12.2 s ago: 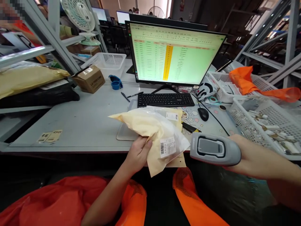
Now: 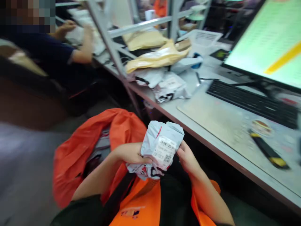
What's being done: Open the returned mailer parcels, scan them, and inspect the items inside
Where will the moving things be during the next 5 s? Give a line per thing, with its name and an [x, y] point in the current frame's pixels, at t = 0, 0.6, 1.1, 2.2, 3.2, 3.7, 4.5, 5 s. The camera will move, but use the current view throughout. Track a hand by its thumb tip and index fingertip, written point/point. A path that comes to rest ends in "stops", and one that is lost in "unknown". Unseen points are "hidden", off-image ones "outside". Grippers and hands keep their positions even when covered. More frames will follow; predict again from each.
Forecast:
small gray printed poly mailer: [158, 149] [216, 144] [214, 118] [204, 116] hidden hidden [221, 125] [227, 126]
black and yellow utility knife: [268, 151] [268, 151] [268, 151] [268, 151] [268, 151] [268, 151] [263, 141] [262, 146]
left hand: [152, 164]/[159, 160] [219, 148]/[214, 143] [217, 118]/[209, 112] [207, 113]/[199, 110] unknown

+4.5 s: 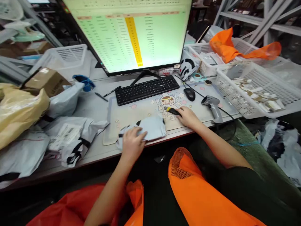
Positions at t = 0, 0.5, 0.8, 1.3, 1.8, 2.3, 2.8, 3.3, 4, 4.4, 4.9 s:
small gray printed poly mailer: [143, 131] [151, 124] [154, 127] [154, 128] [152, 124] [149, 127] [148, 125] [147, 129] [147, 134] stops
black and yellow utility knife: [173, 111] [169, 126] [165, 132] [198, 123] [191, 114] stops
left hand: [141, 139]/[144, 133] [146, 132]/[139, 123] [148, 139]/[143, 125] [150, 139]/[146, 127] [155, 138]/[157, 138] [150, 141]/[150, 143] [148, 138]/[148, 138] [147, 145]/[147, 148] [148, 144]/[147, 150] [143, 148]/[142, 153] [146, 141]/[141, 143]
right hand: [178, 116]/[176, 109] [171, 130]/[165, 123] [167, 134]/[159, 130] [197, 125]/[189, 121] [157, 130]/[154, 126] [151, 125]/[153, 126] [149, 129]/[151, 130] [149, 125]/[152, 128] [148, 138]/[153, 138] [151, 130]/[155, 132] [149, 142]/[148, 140]

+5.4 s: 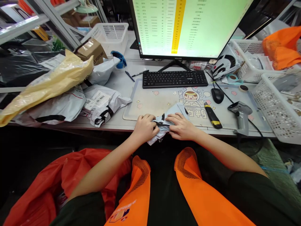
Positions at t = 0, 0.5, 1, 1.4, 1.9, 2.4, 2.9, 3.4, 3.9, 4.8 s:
small gray printed poly mailer: [166, 122] [166, 129] [169, 120] [167, 121] [167, 121] [162, 127] [166, 123] [175, 100] [154, 117] [170, 128]
small yellow pouch with round item: hidden hidden hidden [163, 130] [167, 130] [174, 117] [171, 111] [201, 84] [178, 102] [187, 109]
left hand: [158, 127]/[156, 129] [150, 140]/[145, 142] [162, 129]/[158, 126] [162, 123]/[159, 126] [163, 125]/[158, 128] [159, 116]/[160, 110] [165, 110]/[169, 108] [158, 115]/[155, 124] [143, 129]/[143, 131] [165, 128]/[164, 122]
right hand: [169, 132]/[170, 131] [179, 131]/[184, 130] [169, 131]/[166, 129] [169, 129]/[164, 124] [169, 131]/[173, 133] [185, 111]/[184, 112] [175, 113]/[177, 116] [197, 84]/[195, 89] [180, 94]/[175, 97] [174, 143]/[171, 119]

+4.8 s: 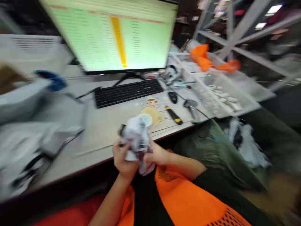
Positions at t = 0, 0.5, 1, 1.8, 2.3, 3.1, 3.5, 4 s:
small gray printed poly mailer: [136, 143] [266, 127] [241, 130] hidden hidden hidden hidden hidden
small yellow pouch with round item: [150, 117] [150, 117] [152, 118] [132, 127] [129, 140] [131, 134] [131, 135] [133, 108]
left hand: [131, 145]/[129, 139] [145, 131]/[146, 124] [152, 125]/[144, 113] [118, 131]/[114, 123] [118, 131]/[121, 133] [121, 129]/[123, 126] [128, 133]/[117, 122] [130, 124]/[132, 123]
right hand: [143, 158]/[137, 134] [251, 128]/[264, 128] [234, 115]/[240, 123] [139, 123]/[137, 125] [126, 127]/[130, 129] [140, 130]/[136, 129] [138, 127]/[139, 127] [144, 102]/[146, 102]

